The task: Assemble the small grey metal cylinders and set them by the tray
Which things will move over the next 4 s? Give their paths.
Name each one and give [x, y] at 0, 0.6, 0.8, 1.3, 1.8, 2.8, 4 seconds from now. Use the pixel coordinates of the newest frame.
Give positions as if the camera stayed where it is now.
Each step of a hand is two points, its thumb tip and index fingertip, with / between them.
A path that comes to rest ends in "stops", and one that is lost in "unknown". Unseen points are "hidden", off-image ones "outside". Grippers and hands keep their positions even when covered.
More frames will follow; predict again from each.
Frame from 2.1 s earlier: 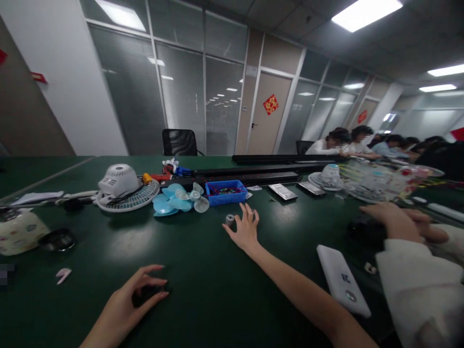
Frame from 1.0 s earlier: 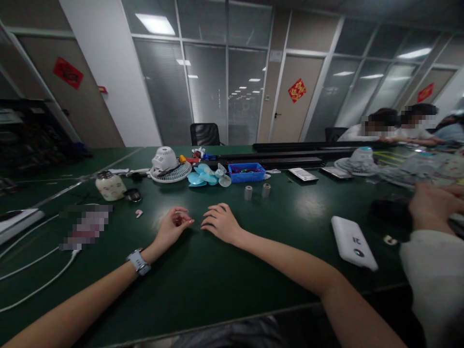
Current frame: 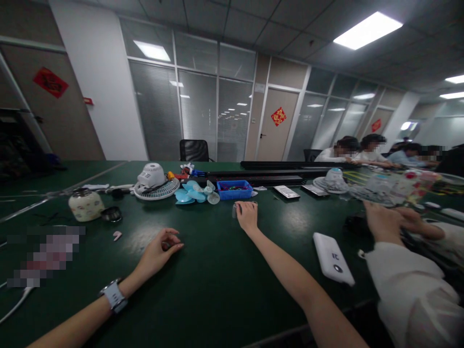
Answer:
small grey metal cylinder: hidden [254, 207] [251, 213] [198, 248] [196, 249] [234, 226] [251, 213]
left hand: [182, 243]/[177, 233] [183, 246]/[179, 235] [183, 242]/[178, 232] [194, 244]/[197, 239] [194, 239]/[188, 233] [187, 255]/[188, 234] [167, 230]/[150, 221]
right hand: [238, 205]/[236, 203] [251, 207]/[255, 203] [244, 211]/[248, 206] [189, 252]/[191, 240] [186, 254]/[194, 241] [232, 235]/[231, 225] [213, 225]/[212, 223]

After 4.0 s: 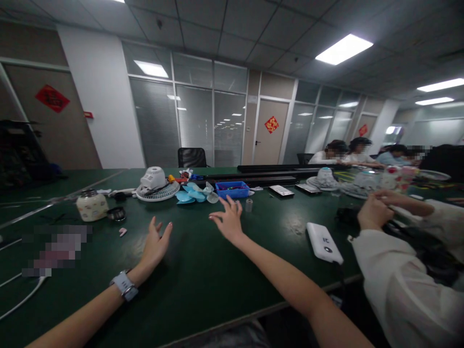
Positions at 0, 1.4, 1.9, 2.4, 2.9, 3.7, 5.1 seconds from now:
small grey metal cylinder: hidden [236, 206] [192, 238] [187, 241] [192, 240] hidden [236, 207]
left hand: [172, 222]/[155, 216] [176, 224]/[161, 217] [188, 232]/[189, 224] [188, 232]/[185, 226] [185, 246]/[187, 232] [179, 227]/[180, 221] [179, 225]/[177, 225]
right hand: [214, 217]/[213, 216] [231, 206]/[237, 204] [186, 247]/[194, 236] [183, 251]/[191, 238] [189, 248]/[195, 236] [215, 215]/[218, 203] [241, 199]/[238, 200]

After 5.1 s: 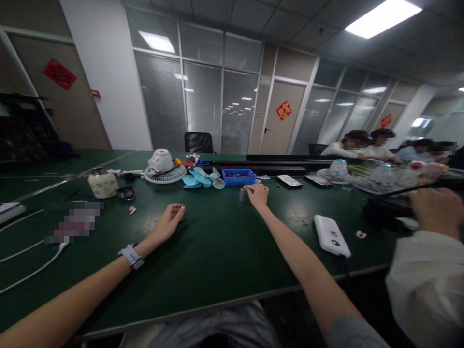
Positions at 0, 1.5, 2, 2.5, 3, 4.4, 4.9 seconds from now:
small grey metal cylinder: hidden hidden hidden [258, 190] [254, 199] [205, 220] [214, 220]
left hand: [185, 208]/[183, 208] [187, 210]/[185, 208] [187, 211]/[185, 208] [187, 211]/[185, 208] [187, 211]/[185, 207] [195, 218]/[197, 214] [193, 232]/[196, 225]
right hand: [247, 187]/[245, 187] [244, 196]/[244, 187] [242, 195]/[246, 188] [254, 190]/[260, 184] [248, 201]/[252, 194] [201, 230]/[203, 218] [214, 231]/[213, 218]

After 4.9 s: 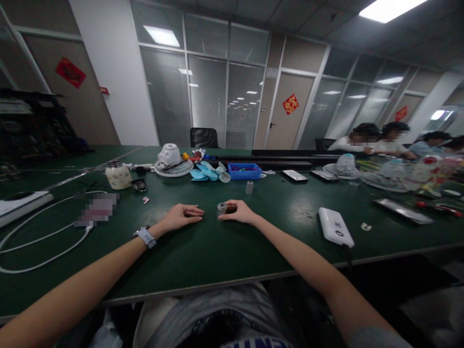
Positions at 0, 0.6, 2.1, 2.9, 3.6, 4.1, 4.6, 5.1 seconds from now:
small grey metal cylinder: [249, 188] [249, 188] [249, 188] [249, 188] [249, 186] [218, 204] [207, 210] [208, 209]
small grey metal cylinder: [221, 209] [263, 188] hidden hidden [262, 188] stops
left hand: [202, 219]/[204, 214] [203, 220]/[206, 216] [197, 201]/[197, 206] [199, 201]/[197, 206] [198, 202]/[198, 208] [199, 202]/[200, 203] [211, 204]/[209, 202] [208, 202]/[210, 195]
right hand: [222, 220]/[220, 208] [260, 191]/[263, 187] [257, 186]/[259, 180] [258, 188]/[261, 181] [242, 194]/[244, 186] [213, 223]/[211, 206] [203, 233]/[202, 217] [203, 233]/[200, 216]

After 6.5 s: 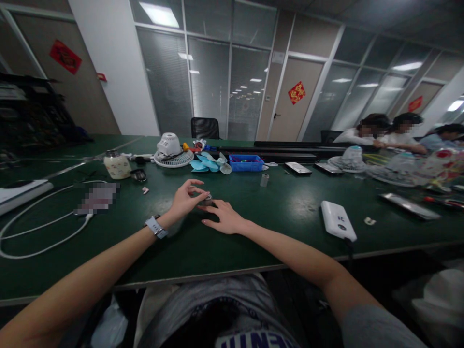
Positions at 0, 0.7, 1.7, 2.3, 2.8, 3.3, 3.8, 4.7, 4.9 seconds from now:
small grey metal cylinder: [208, 200] [208, 201] [207, 200] [207, 199] [208, 199] [206, 201] [249, 180] stops
left hand: [209, 194]/[204, 184] [209, 191]/[208, 187] [204, 190]/[202, 184] [204, 190]/[201, 183] [208, 191]/[201, 181] [201, 201]/[196, 193] [202, 203]/[197, 195] [190, 188]/[187, 190] [189, 189]/[187, 190]
right hand: [203, 223]/[199, 208] [203, 222]/[199, 208] [203, 223]/[199, 208] [203, 222]/[199, 207] [203, 222]/[199, 208] [203, 212]/[208, 193] [244, 184]/[250, 178] [193, 221]/[192, 207] [196, 217]/[194, 203]

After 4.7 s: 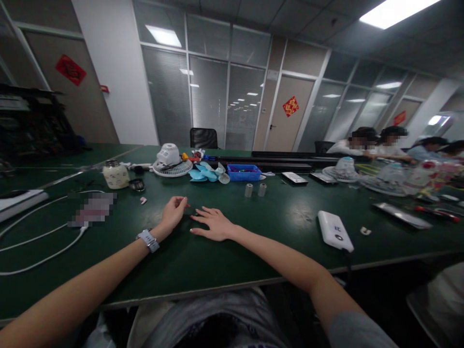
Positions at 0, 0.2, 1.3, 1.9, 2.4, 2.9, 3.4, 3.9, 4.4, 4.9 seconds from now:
small grey metal cylinder: [262, 189] [262, 189] hidden hidden [262, 190] [243, 188] [210, 211] [208, 211] [207, 211] [213, 206]
left hand: [188, 198]/[185, 200] [188, 199]/[186, 200] [189, 200]/[187, 201] [190, 200]/[188, 201] [190, 201]/[188, 202] [191, 201]/[189, 202] [206, 203]/[204, 199] [207, 199]/[201, 194] [201, 220]/[202, 209] [197, 205]/[193, 201]
right hand: [191, 233]/[190, 218] [194, 228]/[193, 213] [244, 190]/[247, 182] [251, 186]/[253, 179] [255, 194]/[256, 188] [237, 192]/[235, 185] [208, 221]/[200, 216] [209, 223]/[201, 222] [209, 219]/[213, 211] [209, 214]/[213, 201]

